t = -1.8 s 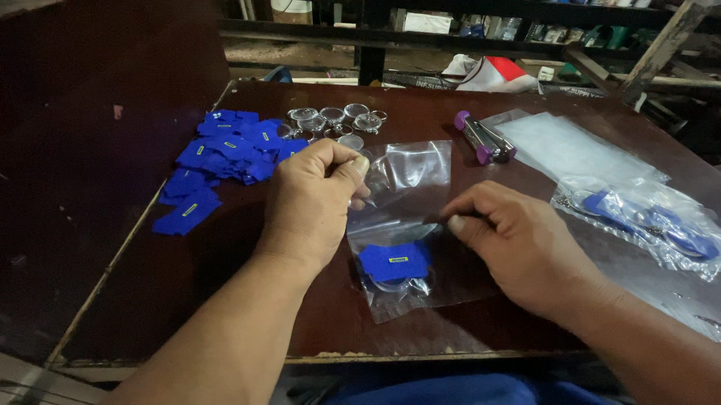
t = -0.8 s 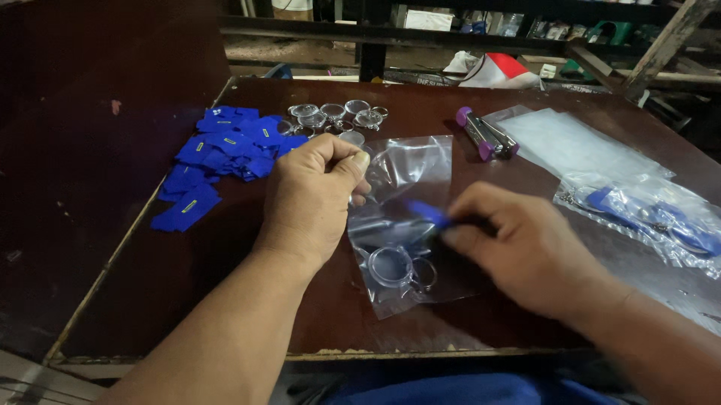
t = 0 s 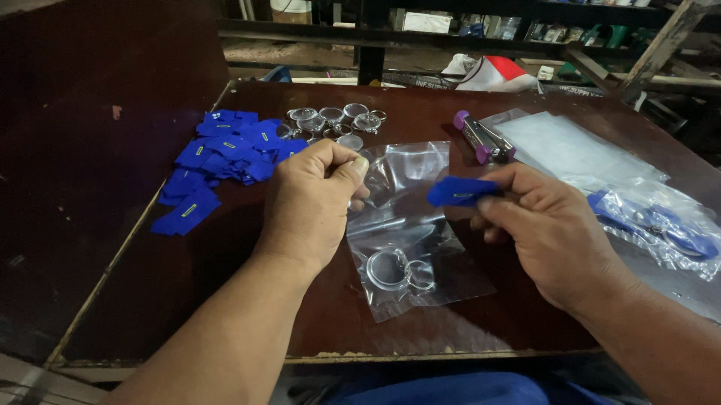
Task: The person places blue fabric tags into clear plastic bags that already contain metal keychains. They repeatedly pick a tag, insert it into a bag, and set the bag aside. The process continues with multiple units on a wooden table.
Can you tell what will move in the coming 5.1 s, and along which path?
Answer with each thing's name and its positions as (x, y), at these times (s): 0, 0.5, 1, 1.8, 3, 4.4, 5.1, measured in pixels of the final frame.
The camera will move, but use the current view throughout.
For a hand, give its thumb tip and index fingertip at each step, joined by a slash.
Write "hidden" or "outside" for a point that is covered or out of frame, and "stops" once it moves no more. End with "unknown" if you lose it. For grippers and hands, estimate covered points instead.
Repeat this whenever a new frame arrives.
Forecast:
blue fabric tag: (463, 192) (459, 130) (432, 124) (415, 125) (410, 123) (383, 166) (404, 180)
right hand: (479, 204)/(468, 192) (481, 129)/(480, 138) (450, 121)/(453, 119) (436, 120)/(434, 124) (431, 131)/(428, 140) (465, 109)/(432, 137) (433, 185)/(406, 180)

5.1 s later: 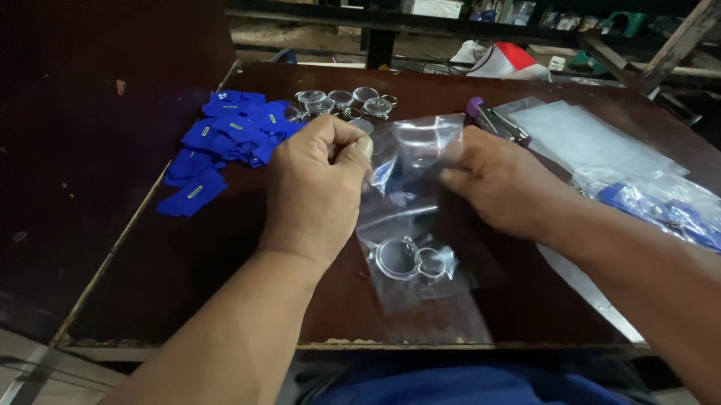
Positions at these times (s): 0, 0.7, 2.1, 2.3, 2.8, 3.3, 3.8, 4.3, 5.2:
clear plastic bag with keychain: (415, 211) (408, 218) (407, 222) (407, 223) (408, 224) (406, 224) (410, 225) stops
blue fabric tag: (416, 166) (435, 180) (479, 165) (488, 151) (471, 167) (477, 156) (482, 120) (443, 72) (451, 97)
left hand: (363, 144)/(369, 156) (362, 145)/(362, 159) (367, 149)/(366, 162) (368, 149)/(368, 161) (370, 150)/(374, 158) (369, 150)/(372, 161) (371, 152)/(379, 160) (376, 158)/(380, 164) (373, 157)/(380, 169)
right hand: (445, 173)/(417, 167) (443, 195)/(437, 182) (482, 173)/(472, 172) (493, 158)/(487, 163) (483, 171)/(473, 164) (497, 157)/(488, 161) (500, 127)/(495, 129) (460, 64)/(455, 70) (467, 90)/(459, 96)

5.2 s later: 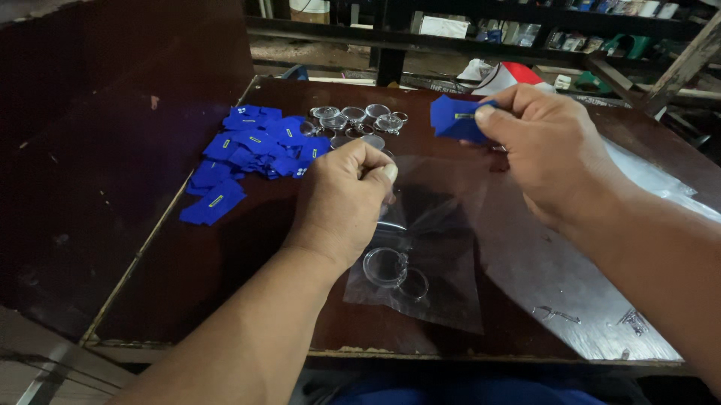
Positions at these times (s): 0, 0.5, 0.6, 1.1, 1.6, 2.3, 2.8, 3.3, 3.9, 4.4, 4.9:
blue fabric tag: (463, 118) (440, 145) (441, 142) (439, 144) (439, 147) (440, 150) (438, 153) (439, 157) (438, 162) stops
right hand: (478, 111)/(470, 117) (456, 135)/(450, 141) (461, 134)/(457, 138) (457, 137)/(449, 140) (456, 148)/(453, 153) (456, 167)/(446, 165) (450, 148)/(442, 144) (456, 166)/(444, 165) (452, 152)/(436, 141) (454, 162)/(438, 156) (507, 118)/(464, 138)

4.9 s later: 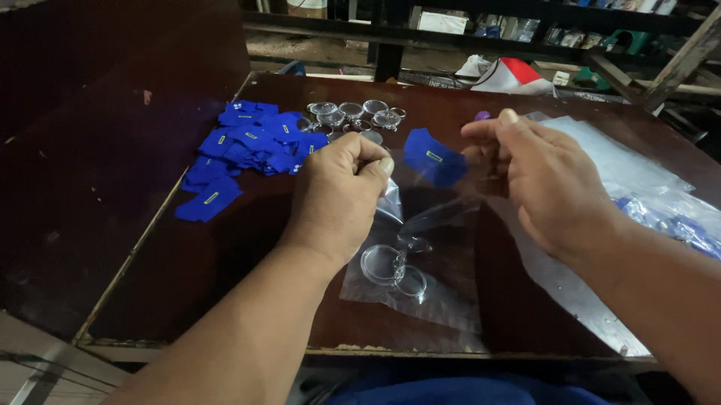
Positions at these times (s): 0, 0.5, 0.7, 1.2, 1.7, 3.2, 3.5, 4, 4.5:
clear plastic bag with keychain: (419, 239) (422, 239) (435, 217) (446, 175) (457, 167) (396, 149) (415, 170) (432, 172) (472, 178)
blue fabric tag: (434, 158) (431, 152) (437, 143) (446, 161) (444, 206) (403, 182) (408, 202) (420, 208) (450, 209)
left hand: (386, 164)/(391, 171) (383, 159)/(388, 169) (386, 135)/(388, 146) (357, 116)/(380, 146) (358, 119)/(376, 156) (388, 155)/(388, 165) (395, 167)/(395, 174) (410, 168)/(409, 172) (413, 185)/(421, 153)
right hand: (507, 112)/(464, 133) (460, 153)/(452, 158) (473, 129)/(458, 131) (501, 76)/(489, 94) (489, 89)/(479, 99) (562, 154)/(521, 157) (545, 158)/(508, 165) (500, 184)/(473, 184) (496, 180)/(491, 181)

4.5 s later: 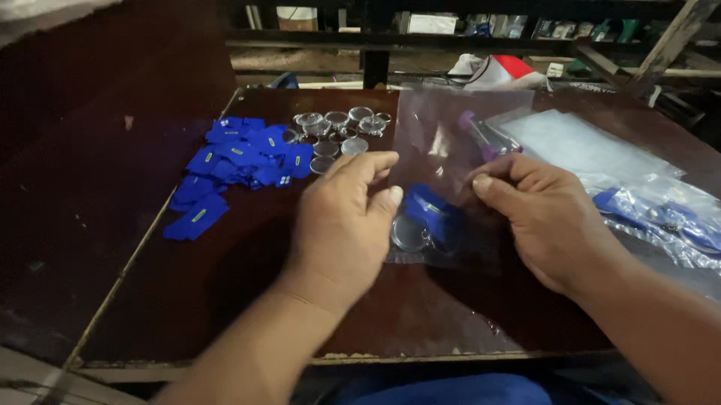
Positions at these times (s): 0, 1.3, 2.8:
blue fabric tag: (196, 218) hidden (297, 183)
left hand: (392, 191)/(397, 159) (255, 202)/(252, 174) (297, 203)/(292, 201)

